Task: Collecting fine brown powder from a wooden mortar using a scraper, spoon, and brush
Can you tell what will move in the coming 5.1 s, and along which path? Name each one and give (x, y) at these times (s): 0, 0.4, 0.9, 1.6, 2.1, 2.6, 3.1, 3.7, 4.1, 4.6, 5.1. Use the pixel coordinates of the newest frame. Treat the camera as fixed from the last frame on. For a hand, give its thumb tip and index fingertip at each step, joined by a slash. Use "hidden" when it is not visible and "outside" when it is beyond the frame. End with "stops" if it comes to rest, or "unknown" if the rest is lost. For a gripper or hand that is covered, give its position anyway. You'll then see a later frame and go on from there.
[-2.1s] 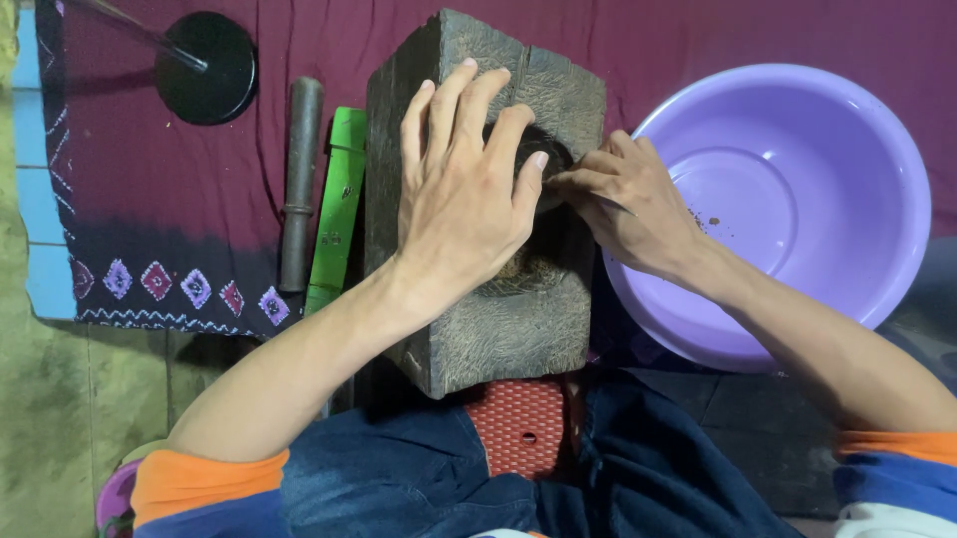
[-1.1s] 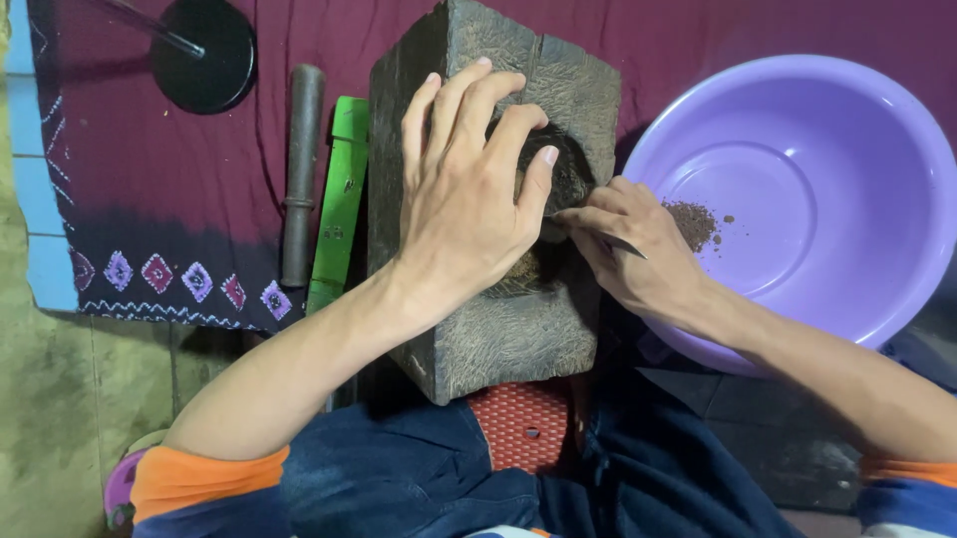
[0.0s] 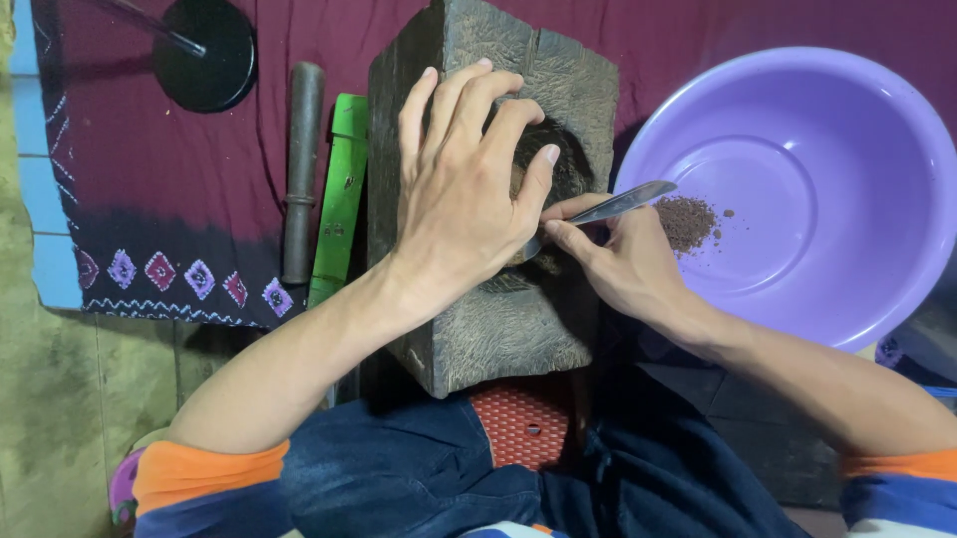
metal spoon: (595, 212) (739, 213) (778, 224) (770, 226) (574, 191) (593, 188) (608, 304) (618, 321) (590, 317) (588, 263) (580, 266)
left hand: (547, 149)/(536, 123) (557, 154)/(542, 127) (562, 162)/(537, 133) (555, 149)/(545, 135) (533, 125)/(535, 132) (548, 130)/(538, 139) (559, 135)/(542, 143) (565, 137)/(542, 141) (566, 141)/(541, 143) stops
right hand: (551, 225)/(542, 222) (678, 210)/(670, 205) (788, 220)/(778, 229) (732, 205)/(728, 201) (520, 196)/(510, 177) (539, 190)/(530, 172) (570, 275)/(539, 253) (578, 287)/(541, 266) (559, 279)/(520, 255) (564, 218)/(540, 191) (553, 220)/(533, 201)

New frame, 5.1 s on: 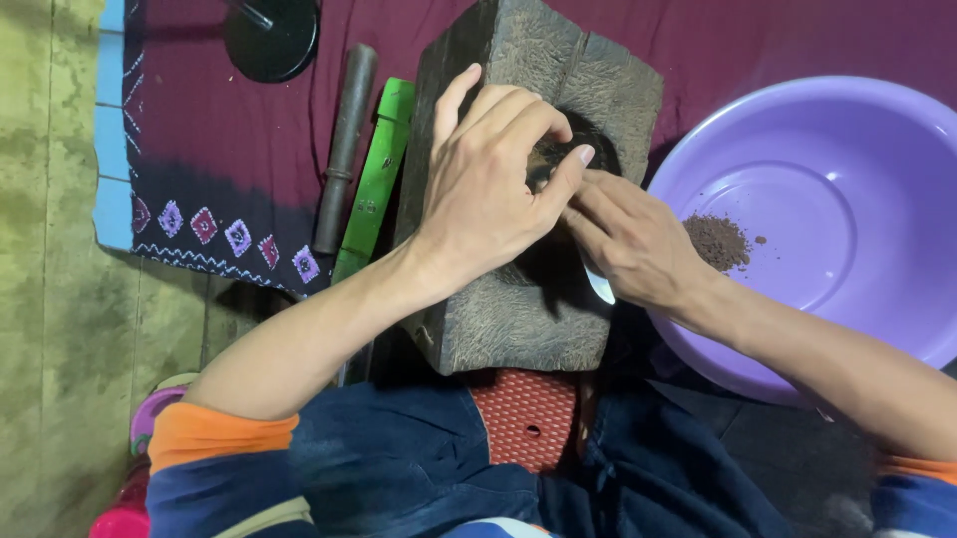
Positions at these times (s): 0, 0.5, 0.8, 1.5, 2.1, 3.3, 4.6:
metal spoon: (591, 271) (595, 247) (600, 321) (600, 288) (623, 252) (677, 244) (572, 284)
wooden block mortar: (532, 191) (521, 182) (510, 176) (509, 174) (511, 176) (520, 178) (533, 177)
left hand: (586, 149)/(563, 148) (582, 144)/(560, 146) (582, 146)/(560, 145) (581, 146)/(557, 143) (582, 145)/(559, 143) (587, 138)/(563, 142) (555, 103)/(561, 119)
right hand: (570, 222)/(554, 201) (587, 198)/(577, 181) (587, 278)/(571, 259) (583, 235)/(576, 210) (599, 245)/(588, 248) (643, 246)/(618, 239) (547, 253)/(523, 219)

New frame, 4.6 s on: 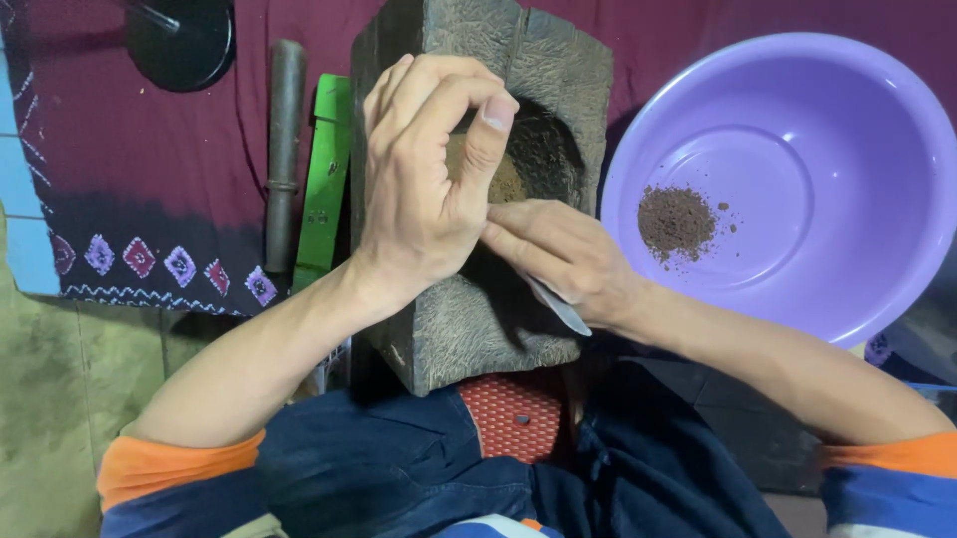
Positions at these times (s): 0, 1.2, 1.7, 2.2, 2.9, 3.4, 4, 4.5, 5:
metal spoon: (541, 290) (554, 331) (605, 220) (564, 201) (566, 237) (559, 235) (719, 226) (754, 239) (614, 221)
left hand: (497, 107)/(507, 120) (519, 117)/(515, 131) (525, 121)/(516, 132) (533, 120)/(515, 138) (536, 127)/(514, 137) (537, 124)/(517, 138) (537, 128)/(516, 137) (544, 136)/(514, 139) (547, 135)/(518, 140)
right hand: (510, 260)/(481, 228) (504, 281)/(471, 266) (585, 189)/(568, 168) (562, 230)/(554, 214) (554, 241)/(536, 252) (534, 240)/(515, 234) (676, 230)/(655, 228) (756, 235)/(747, 221) (594, 212)/(581, 198)

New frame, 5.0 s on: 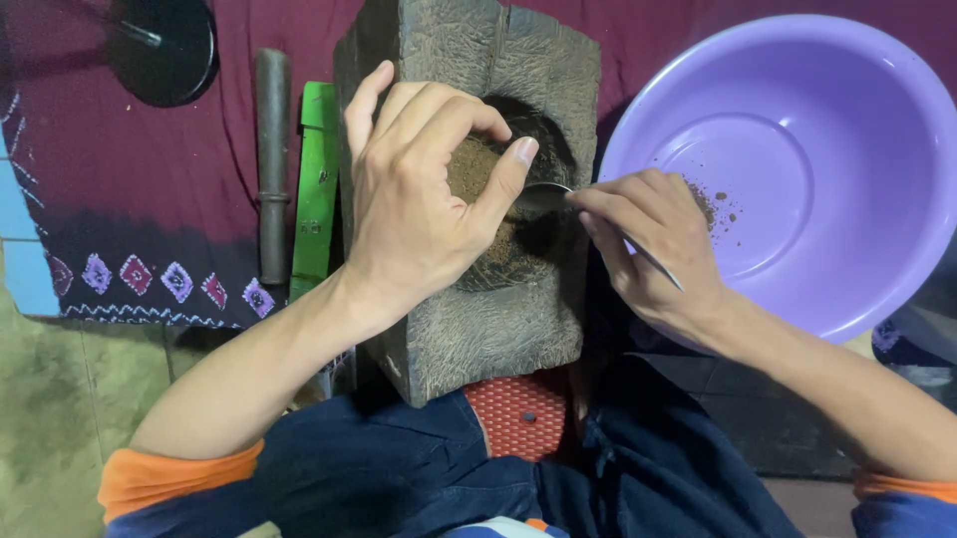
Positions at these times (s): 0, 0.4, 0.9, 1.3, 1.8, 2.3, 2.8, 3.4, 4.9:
metal spoon: (606, 221) (571, 307) (518, 236) (507, 197) (512, 152) (560, 162) (599, 177) (624, 194) (617, 171)
wooden block mortar: (473, 194) (460, 195) (462, 192) (447, 195) (459, 226) (481, 223) stops
left hand: (529, 141)/(501, 147) (523, 140)/(500, 149) (444, 109)/(380, 23) (462, 117)/(453, 77) (440, 118)/(336, 18) (467, 120)/(398, 35) stops
right hand: (585, 213)/(571, 200) (545, 269)/(522, 238) (505, 187)/(477, 163) (492, 208)/(495, 191) (523, 176)/(475, 122) (522, 151)/(498, 125) (494, 170)/(493, 159) (509, 198)/(504, 171) (507, 195)/(495, 140)

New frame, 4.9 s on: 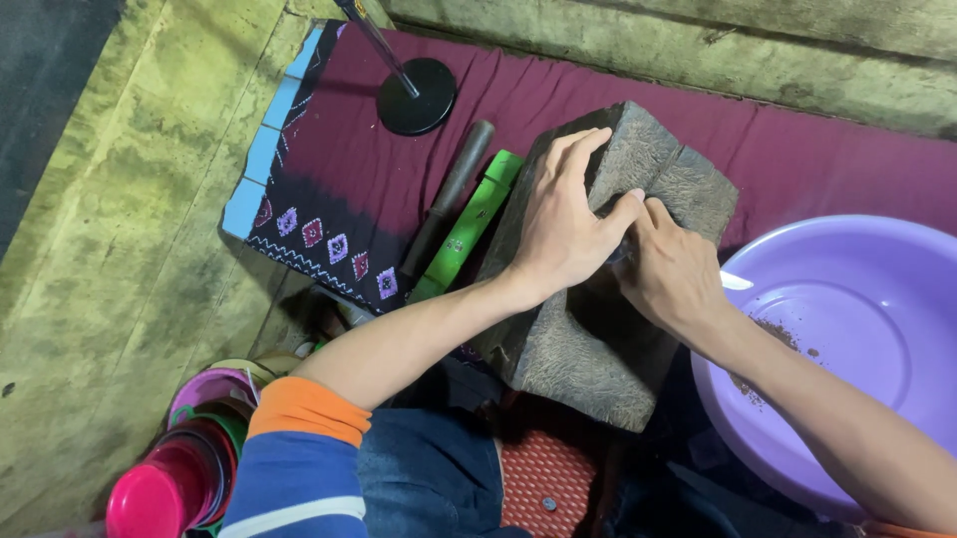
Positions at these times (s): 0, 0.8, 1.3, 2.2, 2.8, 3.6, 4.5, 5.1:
metal spoon: (724, 278) (730, 277) (716, 289) (729, 291) hidden hidden (728, 296) (737, 304)
wooden block mortar: (607, 266) (609, 265) (608, 262) (609, 265) (614, 258) (625, 257) (626, 254) (628, 250)
right hand: (626, 267)/(632, 224) (644, 258)/(631, 244) (608, 258)/(613, 254) (619, 254)/(629, 250) (602, 250)/(604, 238) (603, 249)/(619, 242) (623, 246)/(626, 239) (617, 243)/(627, 235)

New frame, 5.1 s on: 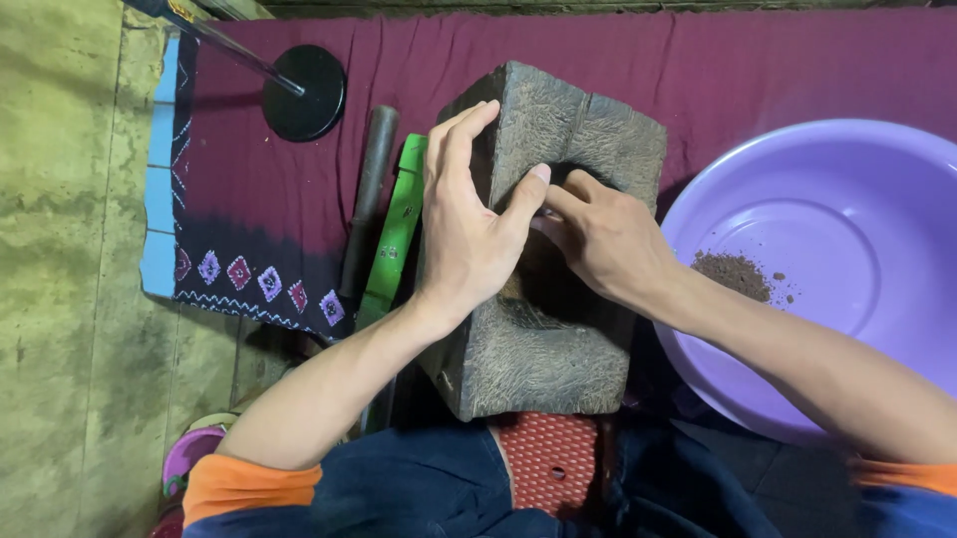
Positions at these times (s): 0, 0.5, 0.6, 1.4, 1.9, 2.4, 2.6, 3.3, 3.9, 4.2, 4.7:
metal spoon: (685, 260) (694, 266) (694, 266) (695, 268) (695, 270) (706, 259) (678, 235) (676, 260) (670, 260) (713, 287) (696, 274)
left hand: (540, 177)/(497, 108) (540, 171)/(498, 108) (539, 169)/(498, 107) (566, 157)/(515, 48) (501, 182)/(569, 92) (523, 155)/(573, 101) (529, 155)/(573, 103) (533, 150)/(575, 103) (538, 148)/(576, 106) (538, 148)/(575, 109) (547, 146)/(576, 107)
right hand: (545, 221)/(554, 210) (558, 230)/(572, 212) (537, 223)/(540, 198) (540, 223)/(544, 210) (556, 241)/(563, 215) (570, 239)/(575, 219) (544, 229)/(551, 212) (547, 235)/(552, 216) (543, 226)/(541, 205) (595, 251)/(596, 250) (563, 241)/(578, 232)

